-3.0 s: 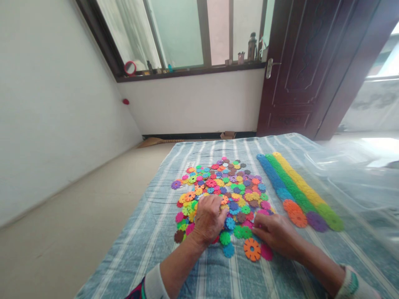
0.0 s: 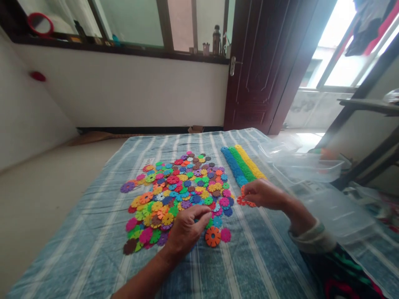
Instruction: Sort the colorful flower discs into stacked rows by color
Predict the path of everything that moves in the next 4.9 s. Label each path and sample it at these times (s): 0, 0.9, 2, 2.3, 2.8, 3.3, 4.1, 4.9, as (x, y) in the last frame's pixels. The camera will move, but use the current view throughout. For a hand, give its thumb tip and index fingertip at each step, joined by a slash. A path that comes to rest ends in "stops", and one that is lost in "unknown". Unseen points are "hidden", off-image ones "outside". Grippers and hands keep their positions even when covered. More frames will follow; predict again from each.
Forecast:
orange flower disc: (243, 200) (254, 202) hidden hidden hidden (255, 199) hidden hidden
orange flower disc: (145, 199) (145, 199) (146, 202) (146, 203) (166, 197) (217, 216) (254, 205) hidden
left hand: (211, 215)/(214, 217) (212, 217)/(216, 221) (160, 198)/(164, 196) (146, 207)/(145, 206) (170, 194)/(169, 199) (213, 216)/(215, 218) (212, 217)/(215, 222) (214, 220)/(217, 225)
right hand: (245, 199)/(249, 204) (260, 199)/(258, 201) (248, 212)/(248, 214) (245, 214)/(243, 215) (232, 203)/(231, 202) (221, 214)/(221, 217) (259, 198)/(254, 196) (250, 203)/(248, 200)

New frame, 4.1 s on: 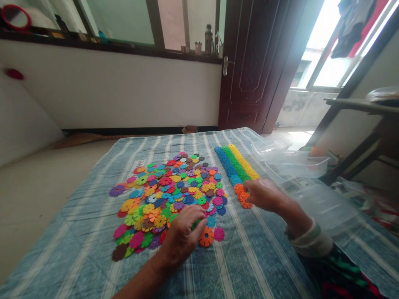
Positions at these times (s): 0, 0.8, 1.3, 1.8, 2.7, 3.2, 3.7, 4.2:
left hand: (205, 218)/(208, 223) (207, 221)/(210, 226) (216, 217)/(221, 210) (239, 201)/(241, 187) (241, 198)/(243, 189) (207, 192)/(209, 184) (125, 182)/(131, 176) (135, 184)/(141, 182)
right hand: (251, 197)/(247, 195) (243, 202)/(242, 199) (243, 199)/(240, 194) (242, 194)/(241, 190) (243, 195)/(241, 189) (237, 207)/(235, 205) (221, 228)/(221, 232) (222, 229)/(220, 228)

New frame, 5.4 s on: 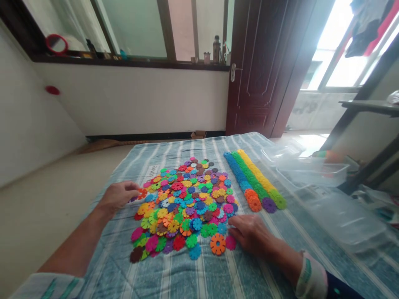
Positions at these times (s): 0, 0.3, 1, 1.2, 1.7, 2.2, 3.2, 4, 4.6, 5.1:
orange flower disc: (142, 194) (170, 193) (237, 216) (254, 206) (256, 205) (257, 206) hidden hidden hidden hidden
orange flower disc: (218, 244) (218, 244) (218, 244) (218, 244) (218, 244) (222, 242) (247, 216) (256, 207) stops
left hand: (139, 194)/(139, 192) (167, 195)/(166, 191) (219, 221)/(223, 220) (212, 213)/(217, 215) (217, 226)/(219, 224) (218, 251)/(218, 247) (229, 233)/(231, 235) (217, 226)/(219, 228) (200, 215)/(194, 211) (182, 200)/(179, 202)
right hand: (232, 228)/(233, 231) (232, 226)/(233, 232) (242, 214)/(243, 220) (258, 204)/(260, 212) (260, 202)/(259, 203) (262, 202)/(259, 199) (251, 215)/(253, 223) (257, 213)/(257, 214) (249, 227)/(248, 229) (247, 225)/(249, 231)

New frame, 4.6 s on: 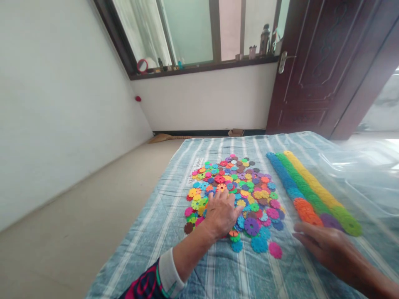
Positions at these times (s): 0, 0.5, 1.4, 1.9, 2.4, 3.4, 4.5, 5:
orange flower disc: (221, 189) (222, 187) (283, 232) (298, 231) (314, 220) (311, 219) (311, 219) hidden
orange flower disc: hidden hidden hidden hidden hidden (207, 203) (270, 243) (315, 220)
left hand: (241, 206)/(234, 200) (223, 188)/(221, 190) (279, 228)/(283, 235) (284, 233)/(287, 238) (282, 234)/(284, 243) (203, 202)/(204, 205) (265, 242)/(260, 250) (265, 241)/(264, 252)
right hand: (298, 234)/(295, 236) (295, 231)/(297, 239) (290, 231)/(290, 231) (305, 230)/(309, 239) (319, 216)/(319, 221) (308, 228)/(314, 235) (277, 249)/(276, 244) (320, 222)/(330, 235)

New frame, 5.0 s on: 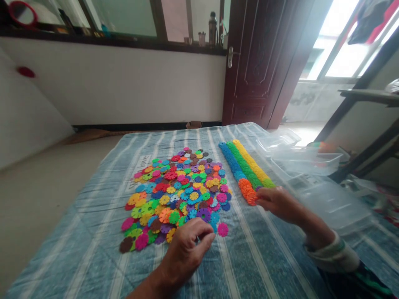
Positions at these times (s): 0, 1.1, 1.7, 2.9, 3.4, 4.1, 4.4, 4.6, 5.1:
orange flower disc: (135, 199) (135, 204) (135, 195) (235, 218) (253, 202) (254, 200) (255, 202) (252, 199) (252, 199)
left hand: (213, 234)/(212, 244) (136, 203)/(131, 208) (135, 198)/(132, 197) (213, 232)/(213, 231) (208, 227)/(210, 228) (190, 213)/(192, 213) (163, 210)/(166, 212) (162, 223)/(164, 220) (164, 224)/(158, 223)
right hand: (255, 200)/(262, 208) (254, 208)/(257, 209) (250, 205)/(256, 209) (240, 217)/(243, 224) (259, 201)/(258, 202) (254, 205)/(254, 196) (253, 206)/(254, 198) (250, 205)/(253, 203) (248, 205)/(251, 208)

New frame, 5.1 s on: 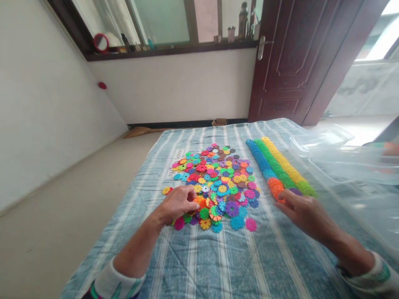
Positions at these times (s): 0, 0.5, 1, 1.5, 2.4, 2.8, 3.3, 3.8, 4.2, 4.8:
orange flower disc: (199, 203) (205, 195) (252, 225) (285, 201) (285, 203) (286, 200) (286, 200) (286, 200) hidden hidden
orange flower disc: hidden hidden hidden hidden (218, 217) (216, 217) (212, 211) (245, 229) (283, 204) (287, 206)
green flower disc: hidden hidden hidden hidden (214, 210) (213, 210) (209, 202) (238, 221) (228, 209) hidden
left hand: (197, 206)/(192, 204) (205, 196)/(198, 202) (243, 227)/(240, 235) (234, 217)/(234, 222) (215, 217)/(213, 211) (213, 216)/(211, 212) (208, 207)/(205, 205) (240, 226)/(233, 227) (230, 213)/(226, 216) (222, 212)/(222, 210)
right hand: (277, 202)/(280, 205) (267, 209)/(269, 210) (259, 225)/(261, 231) (291, 202)/(295, 207) (287, 206)/(290, 204) (283, 205)/(289, 208) (269, 215)/(272, 218) (246, 232)/(247, 235) (288, 206)/(292, 212) (289, 208)/(294, 206)

